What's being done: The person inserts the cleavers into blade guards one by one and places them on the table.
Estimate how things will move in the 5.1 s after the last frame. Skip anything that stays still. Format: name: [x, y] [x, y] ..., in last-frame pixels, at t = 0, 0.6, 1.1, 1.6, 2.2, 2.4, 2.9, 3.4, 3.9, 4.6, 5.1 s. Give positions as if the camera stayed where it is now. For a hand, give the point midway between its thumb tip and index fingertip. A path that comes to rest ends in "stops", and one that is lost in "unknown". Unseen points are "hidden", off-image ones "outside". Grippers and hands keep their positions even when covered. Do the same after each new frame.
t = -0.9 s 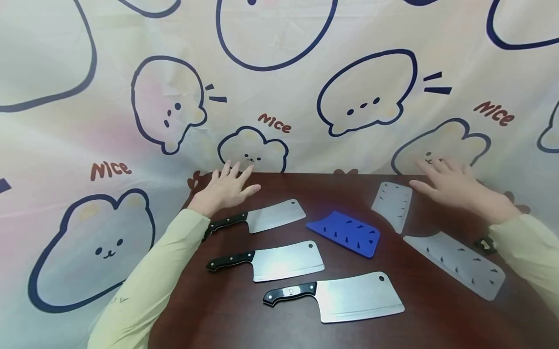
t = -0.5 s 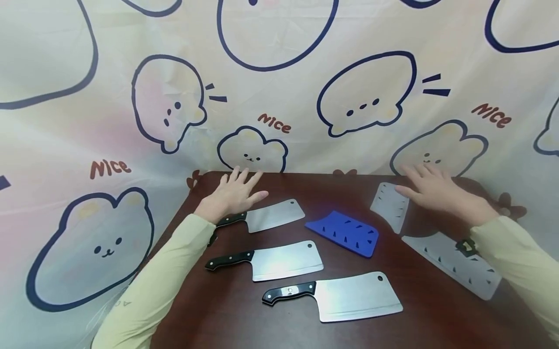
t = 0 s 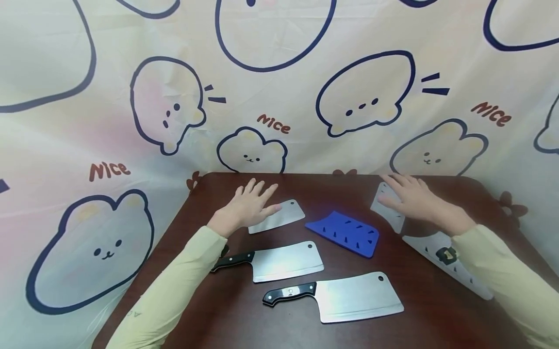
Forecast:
large steel cleaver with labeled black handle: [341, 298] [341, 298] [341, 298] [341, 298] [340, 298] [338, 297] [334, 292] [326, 283] [328, 272] [318, 235] [309, 219]
blue plastic blade guard: [346, 234] [346, 234] [346, 234] [346, 234] [344, 233] [343, 232] [344, 231] [348, 229] [355, 222] [383, 207] [397, 212]
left hand: [273, 196] [287, 215] [299, 247] [310, 275] [305, 291] [304, 289] [299, 282] [293, 276] [297, 265] [289, 235] [278, 220]
right hand: [374, 188] [357, 209] [353, 221] [349, 233] [346, 231] [346, 230] [347, 229] [351, 222] [363, 214] [389, 189] [410, 182]

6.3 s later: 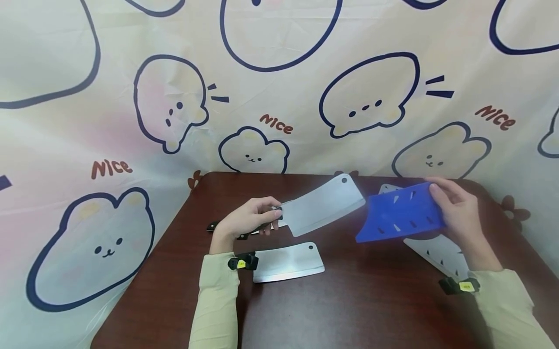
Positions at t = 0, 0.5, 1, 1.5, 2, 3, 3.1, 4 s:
large steel cleaver with labeled black handle: [307, 211] [307, 210] [309, 209] [309, 206] [315, 222] [316, 226] [315, 226] [322, 220]
left hand: [277, 215] [278, 214] [279, 212] [283, 211] [286, 223] [278, 219] [277, 218] [285, 214]
right hand: [423, 183] [423, 184] [421, 182] [424, 181] [433, 177] [429, 180] [428, 181] [420, 181]

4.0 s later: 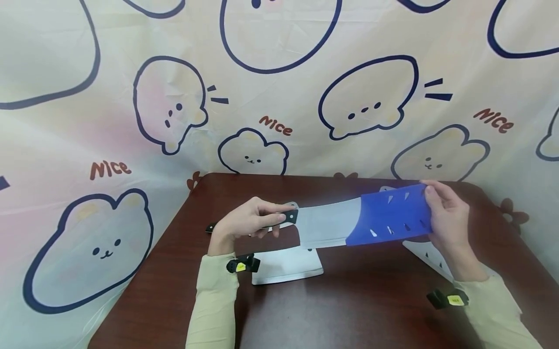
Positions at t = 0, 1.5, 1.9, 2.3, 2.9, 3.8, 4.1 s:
large steel cleaver with labeled black handle: [321, 222] [344, 229] [347, 229] [344, 232] [342, 256] [350, 293] [353, 301]
blue plastic blade guard: [394, 214] [365, 226] [369, 226] [367, 229] [364, 254] [373, 293] [376, 301]
left hand: [284, 215] [302, 221] [309, 220] [304, 223] [302, 249] [305, 286] [301, 285]
right hand: [419, 183] [389, 195] [388, 194] [377, 204] [369, 233] [380, 273] [383, 276]

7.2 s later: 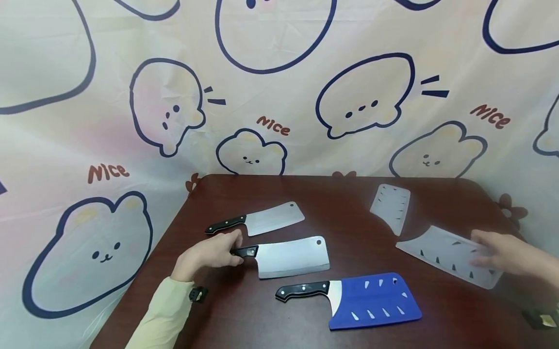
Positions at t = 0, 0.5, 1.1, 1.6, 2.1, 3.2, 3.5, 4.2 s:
steel cleaver with black handle: [277, 258] [286, 251] [291, 238] [297, 221] [301, 206] [310, 194] stops
large translucent white blade guard: [453, 257] [446, 252] [436, 220] [429, 194] [426, 197] [410, 202] stops
left hand: [235, 256] [245, 252] [251, 237] [253, 220] [254, 210] [263, 203] stops
right hand: [465, 257] [456, 253] [448, 217] [444, 180] [452, 170] [431, 175] stops

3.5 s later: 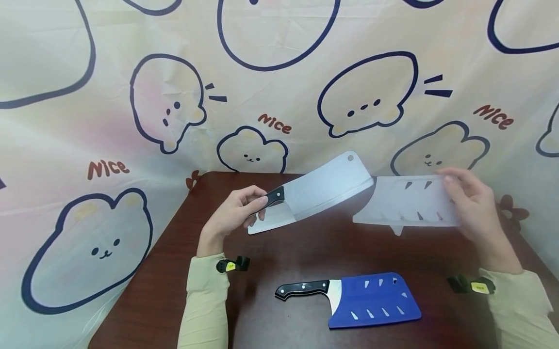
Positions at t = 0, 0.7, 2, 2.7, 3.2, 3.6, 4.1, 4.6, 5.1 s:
steel cleaver with black handle: [309, 192] [312, 193] [317, 196] [320, 223] [320, 217] [311, 219] [341, 225] [346, 225] [338, 230]
large translucent white blade guard: [413, 202] [412, 201] [422, 201] [428, 207] [428, 207] [416, 210] [371, 224] [373, 224] [362, 231]
left hand: [262, 202] [264, 202] [271, 203] [275, 220] [272, 207] [267, 210] [299, 211] [303, 215] [297, 225]
right hand: [435, 175] [435, 174] [447, 171] [449, 173] [450, 172] [435, 177] [388, 192] [387, 193] [372, 208]

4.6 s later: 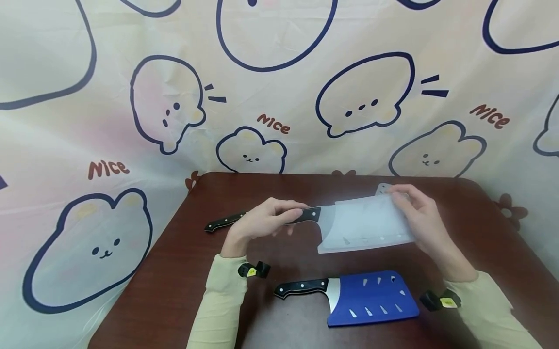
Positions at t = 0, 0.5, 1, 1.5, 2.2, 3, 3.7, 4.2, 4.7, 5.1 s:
steel cleaver with black handle: [344, 224] [336, 229] [336, 237] [333, 242] [328, 252] stops
large translucent white blade guard: [370, 223] [359, 229] [357, 237] [352, 242] [347, 251] stops
small translucent white blade guard: [388, 196] [388, 196] [388, 196] [388, 196] [388, 196] [388, 196] [387, 205] [394, 225] [392, 225] [393, 231]
left hand: [301, 213] [295, 224] [296, 231] [295, 236] [283, 228] [247, 220] [229, 221] [226, 225] [227, 230] [228, 231]
right hand: [384, 192] [369, 207] [366, 216] [361, 222] [368, 219] [384, 204] [387, 205] [388, 209] stops

